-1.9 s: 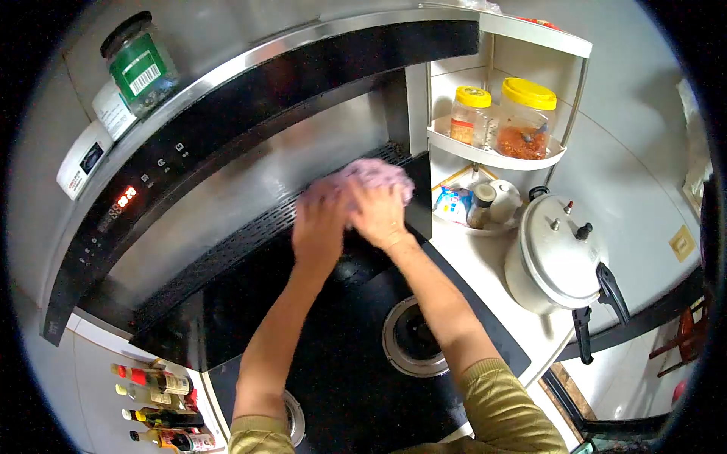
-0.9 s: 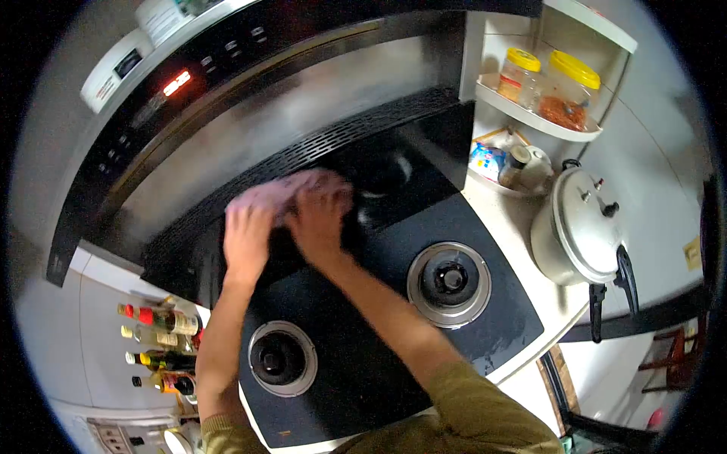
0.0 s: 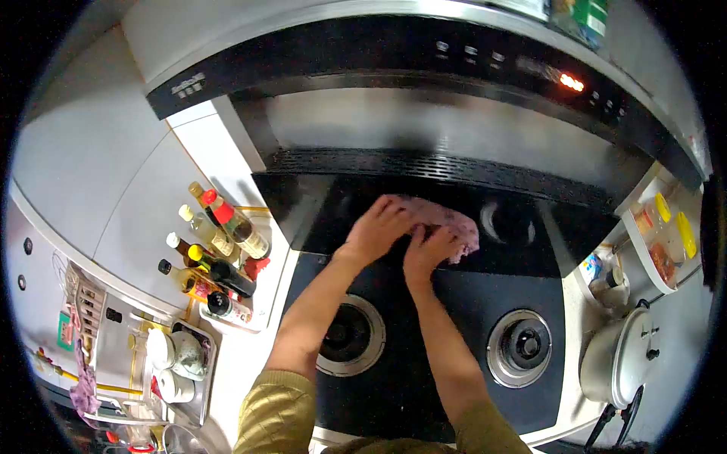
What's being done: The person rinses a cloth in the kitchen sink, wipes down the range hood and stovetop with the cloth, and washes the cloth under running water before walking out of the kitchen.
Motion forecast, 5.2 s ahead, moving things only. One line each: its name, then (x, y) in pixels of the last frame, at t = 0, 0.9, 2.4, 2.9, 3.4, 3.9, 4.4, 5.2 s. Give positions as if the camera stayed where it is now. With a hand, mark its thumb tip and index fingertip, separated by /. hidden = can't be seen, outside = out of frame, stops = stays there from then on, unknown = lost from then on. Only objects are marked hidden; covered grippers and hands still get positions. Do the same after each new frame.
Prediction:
pink-purple cleaning cloth: (437, 221) (382, 256) (545, 285) (572, 305) (571, 292) (562, 383) (501, 417) (492, 423)
left hand: (399, 229)/(412, 213) (386, 264)/(382, 252) (541, 302)/(545, 283) (560, 324)/(559, 321) (558, 308)/(559, 294) (550, 401)/(557, 388) (478, 440)/(488, 424) (478, 448)/(485, 435)
right hand: (420, 226)/(438, 223) (392, 272)/(385, 261) (545, 297)/(545, 287) (569, 318)/(570, 311) (567, 305)/(566, 293) (554, 400)/(561, 388) (485, 437)/(492, 423) (489, 432)/(498, 420)

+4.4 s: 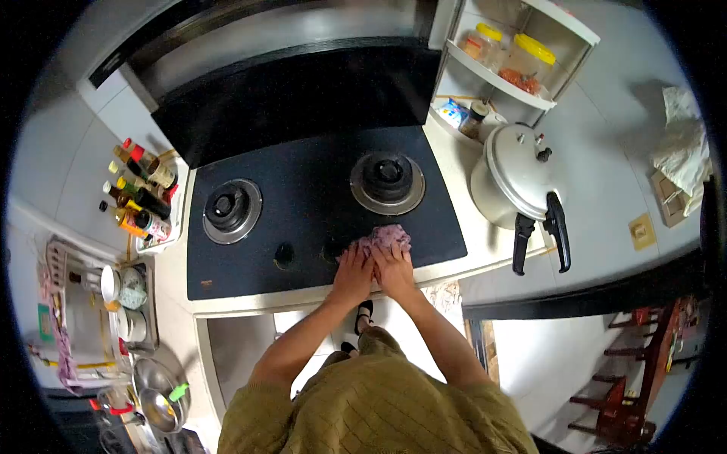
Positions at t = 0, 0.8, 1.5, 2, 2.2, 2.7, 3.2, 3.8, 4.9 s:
pink-purple cleaning cloth: (384, 239) (374, 244) (416, 204) (340, 264) (307, 272) (391, 229) (399, 215) (407, 220) (315, 163)
left hand: (373, 271)/(374, 251) (371, 275)/(367, 255) (417, 239)/(412, 215) (344, 295)/(338, 272) (315, 297)/(310, 277) (390, 261)/(390, 237) (400, 251)/(398, 224) (401, 243)/(409, 227) (314, 185)/(314, 165)
right hand: (378, 265)/(376, 247) (380, 260)/(383, 244) (422, 214)/(424, 199) (355, 279)/(349, 270) (326, 286)/(319, 278) (409, 233)/(409, 225) (414, 216)/(413, 210) (426, 213)/(428, 215) (327, 164)/(321, 150)

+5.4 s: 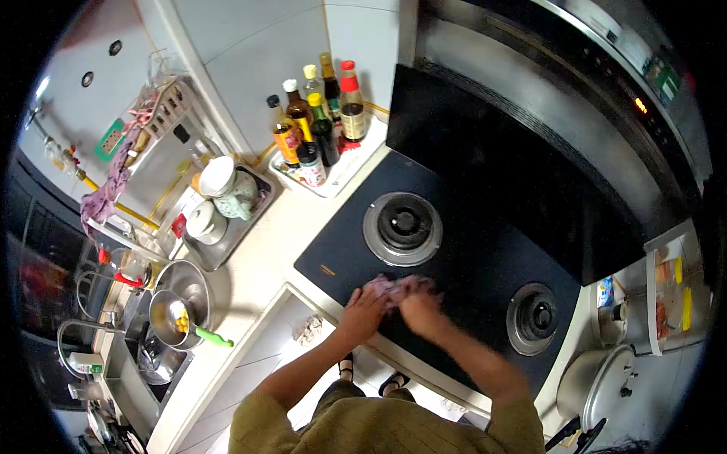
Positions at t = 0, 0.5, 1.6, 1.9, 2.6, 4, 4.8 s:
pink-purple cleaning cloth: (398, 289) (337, 222) (239, 260) (238, 325) (161, 414) (123, 310) (108, 333)
left hand: (384, 311)/(389, 294) (335, 246)/(332, 228) (251, 280)/(240, 271) (239, 351)/(232, 339) (169, 423)/(163, 418) (130, 326)/(127, 319) (115, 347)/(112, 339)
right hand: (400, 303)/(404, 286) (338, 231)/(343, 219) (254, 267)/(246, 259) (245, 333)/(236, 323) (171, 419)/(163, 411) (126, 318)/(122, 309) (110, 342)/(107, 332)

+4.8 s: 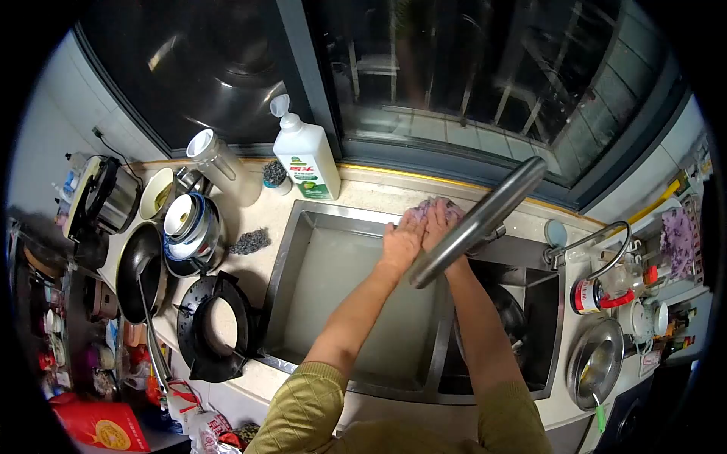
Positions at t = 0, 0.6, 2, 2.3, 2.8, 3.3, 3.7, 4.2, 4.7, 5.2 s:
pink-purple cleaning cloth: (434, 211) (341, 264) (381, 300) (404, 294) (382, 308) (381, 314) (365, 325) (360, 323) (338, 337) (313, 350)
left hand: (417, 234)/(422, 219) (323, 271)/(316, 267) (355, 286)/(343, 288) (410, 297)/(401, 292) (374, 290)/(368, 292) (368, 294)/(377, 299) (368, 310)/(367, 304) (371, 331)/(366, 327) (384, 345)/(377, 339) (323, 359)/(307, 356)
right hand: (424, 223)/(433, 207) (369, 286)/(365, 269) (399, 297)/(400, 302) (398, 292)/(395, 292) (383, 297)/(385, 296) (379, 296)/(378, 285) (357, 298)/(350, 282) (358, 304)/(350, 297) (373, 311)/(374, 309) (372, 312)/(375, 306)

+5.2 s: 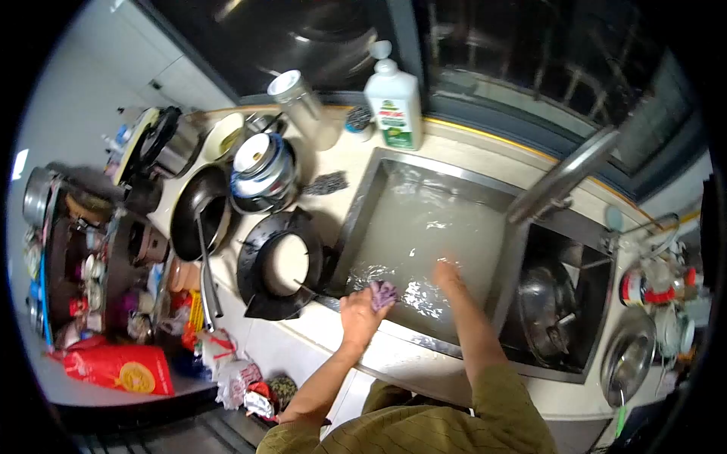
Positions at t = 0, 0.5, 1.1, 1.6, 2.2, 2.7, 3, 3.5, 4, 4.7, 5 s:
pink-purple cleaning cloth: (382, 295) (380, 293) (380, 295) (354, 312) (402, 337) (391, 327) (378, 280) (419, 222) (403, 349) (422, 399) (359, 363)
round blue-grey sink stopper: hidden hidden hidden (455, 292) (454, 295) (507, 178) (507, 169) stops
left hand: (390, 305)/(374, 300) (384, 306)/(371, 298) (383, 307)/(370, 288) (356, 320)/(346, 301) (398, 344)/(413, 331) (393, 347)/(389, 326) (375, 283)/(371, 270) (412, 223)/(413, 221) (397, 351)/(401, 335) (399, 402)/(412, 387) (340, 361)/(337, 344)
right hand: (437, 268)/(440, 264) (428, 256)/(428, 254) (438, 259)/(445, 242) (460, 293)/(467, 281) (459, 297)/(467, 288) (513, 191)/(515, 191) (500, 195)/(510, 177) (461, 228)/(460, 211) (407, 356)/(408, 342) (416, 405)/(421, 392) (356, 377)/(354, 360)

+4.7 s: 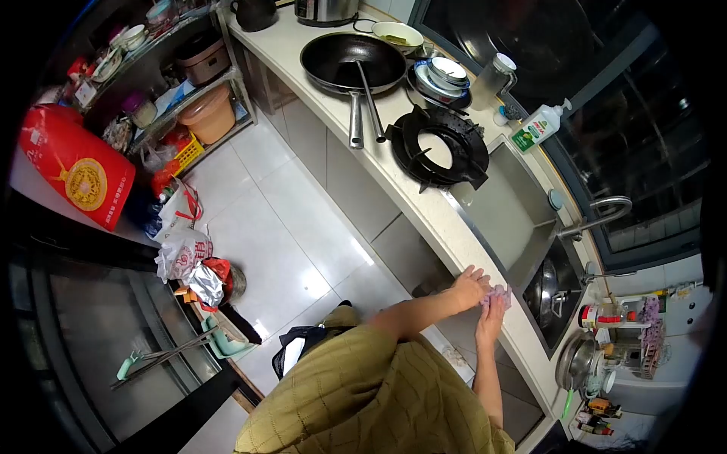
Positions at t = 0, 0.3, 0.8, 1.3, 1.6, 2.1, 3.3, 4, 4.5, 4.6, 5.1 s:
pink-purple cleaning cloth: (495, 299) (467, 249) (500, 271) (507, 239) (493, 251) (493, 238) (513, 228) (543, 234) (534, 215) (532, 215) (522, 230)
left hand: (479, 296)/(487, 288) (449, 242)/(451, 228) (483, 273)/(489, 261) (497, 224)/(491, 218) (499, 240)/(492, 239) (486, 216)/(475, 214) (516, 243)/(517, 238) (545, 242)/(536, 234) (535, 220)/(530, 216) stops
right hand: (486, 305)/(493, 294) (455, 262)/(460, 247) (490, 283)/(496, 272) (520, 245)/(519, 244) (504, 244)/(495, 246) (497, 243)/(496, 247) (514, 220)/(511, 214) (558, 227)/(555, 229) (584, 233)/(580, 235) (574, 235)/(576, 235) (531, 224)/(521, 222)

